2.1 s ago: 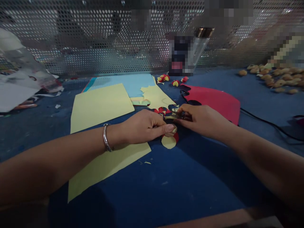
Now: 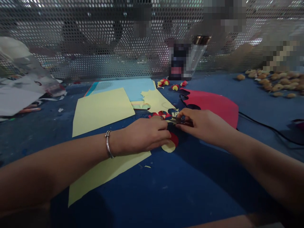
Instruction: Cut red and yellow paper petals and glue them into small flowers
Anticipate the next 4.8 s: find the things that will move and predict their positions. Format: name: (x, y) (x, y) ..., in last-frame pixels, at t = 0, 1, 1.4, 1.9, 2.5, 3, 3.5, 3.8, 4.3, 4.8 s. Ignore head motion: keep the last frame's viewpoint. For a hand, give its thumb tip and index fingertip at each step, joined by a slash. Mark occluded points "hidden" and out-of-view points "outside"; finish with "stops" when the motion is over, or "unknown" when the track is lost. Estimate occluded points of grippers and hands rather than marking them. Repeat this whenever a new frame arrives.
red paper circle: (174, 139) (174, 139) (174, 139) (174, 139) (174, 139) (174, 139) (174, 139) (174, 139) (174, 139) (166, 133)
dark-handled snips: (182, 122) (192, 112) (195, 114) (195, 116) (200, 111) (202, 122) (197, 132) (190, 138) stops
left hand: (169, 141)/(168, 138) (170, 152)/(166, 146) (172, 152)/(165, 150) (171, 153)/(157, 152) (166, 161)/(151, 158) (170, 190)/(157, 179) (173, 197)/(160, 187) (176, 195)/(160, 186) (164, 134)/(163, 130) (168, 146)/(162, 137)
right hand: (178, 124)/(180, 120) (187, 113)/(188, 111) (190, 115)/(191, 117) (188, 117)/(190, 117) (190, 111)/(192, 111) (189, 125)/(186, 126) (190, 139)/(184, 134) (193, 153)/(182, 137) (174, 136)/(174, 134) (174, 137)/(173, 136)

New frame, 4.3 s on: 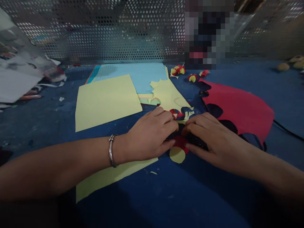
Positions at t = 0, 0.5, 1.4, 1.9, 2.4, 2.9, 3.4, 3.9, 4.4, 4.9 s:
red paper circle: (181, 142) (178, 142) (179, 141) (178, 140) (180, 143) (183, 145) (184, 150) (187, 123) stops
left hand: (174, 139)/(173, 133) (177, 152)/(171, 141) (176, 149)/(169, 136) (176, 150)/(169, 137) (177, 149)/(175, 136) (177, 145)/(177, 138) (178, 149)/(179, 147) (186, 127)/(181, 123) (186, 137)/(182, 130) (183, 126)/(188, 125)
right hand: (185, 142)/(184, 138) (184, 142)/(183, 140) (183, 142)/(183, 142) (183, 144)/(184, 142) (184, 151)/(188, 141) (189, 157)/(190, 143) (190, 157)/(194, 146) (197, 135)/(192, 120) (199, 140)/(187, 141) (195, 137)/(192, 140)

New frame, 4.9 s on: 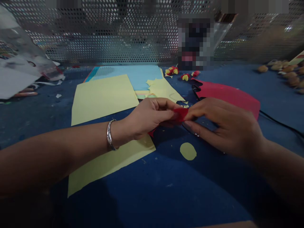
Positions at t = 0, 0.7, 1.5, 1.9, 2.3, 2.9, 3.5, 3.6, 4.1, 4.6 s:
red paper circle: (181, 114) (183, 116) (180, 117) (180, 117) (179, 117) (181, 116) (181, 117) (181, 118) (178, 118) (175, 121)
left hand: (178, 114)/(182, 112) (186, 114)/(182, 116) (186, 128)/(178, 118) (188, 126)/(178, 115) (188, 128)/(179, 117) (193, 126)/(178, 117) (185, 122)/(183, 118) (182, 124)/(183, 119) (178, 124)/(181, 109) (172, 128)/(180, 111)
right hand: (190, 122)/(187, 125) (189, 118)/(194, 122) (186, 121)/(190, 123) (185, 122)/(191, 124) (184, 123)/(192, 123) (180, 123)/(185, 125) (180, 125)/(191, 129) (179, 125)/(192, 131) (185, 124)/(194, 129) (187, 130)/(192, 133)

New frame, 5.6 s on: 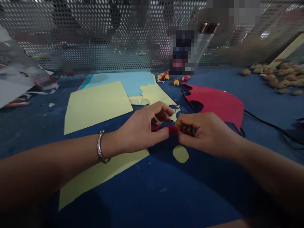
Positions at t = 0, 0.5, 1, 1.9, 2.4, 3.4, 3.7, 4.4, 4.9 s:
red paper circle: (172, 129) (168, 128) (165, 117) (170, 121) (169, 123) (170, 125) (170, 122) (171, 121) (171, 117)
left hand: (168, 130)/(172, 117) (168, 134)/(170, 134) (170, 118)/(165, 117) (169, 129)/(172, 131) (168, 130)/(168, 134) (168, 128)/(171, 133) (171, 128)/(171, 129) (170, 125)/(170, 127) (173, 119)/(171, 121)
right hand: (180, 135)/(185, 137) (181, 130)/(182, 133) (174, 128)/(168, 130) (174, 122)/(175, 127) (173, 124)/(176, 126) (176, 125)/(176, 128) (176, 124)/(174, 124) (176, 124)/(176, 126) (175, 122)/(178, 124)

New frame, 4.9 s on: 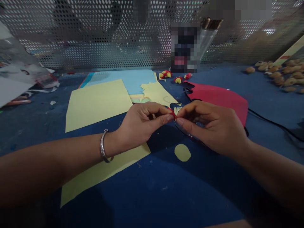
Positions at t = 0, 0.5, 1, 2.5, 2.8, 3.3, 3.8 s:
red paper circle: (173, 115) (177, 117) (169, 110) stops
dark-handled snips: hidden (199, 141) (199, 141) (197, 118) (197, 120) (187, 121) hidden
left hand: (175, 118)/(172, 119) (179, 119)/(179, 120) (174, 111)/(171, 114) (175, 111)/(169, 116) (177, 114)/(169, 118) (174, 115)/(168, 120) (174, 111)/(167, 117)
right hand: (177, 120)/(179, 123) (179, 118)/(186, 124) (182, 126)/(187, 128) (192, 117)/(184, 119) (190, 120)/(185, 123) (189, 123)/(181, 125) unknown

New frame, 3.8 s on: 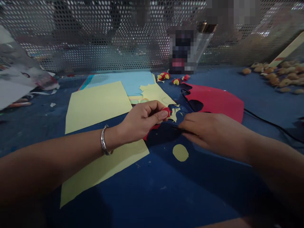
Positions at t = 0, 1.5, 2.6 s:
red paper circle: (166, 113) (171, 122) (165, 135)
left hand: (171, 111)/(165, 118) (175, 128)/(172, 110) (163, 131)/(165, 128)

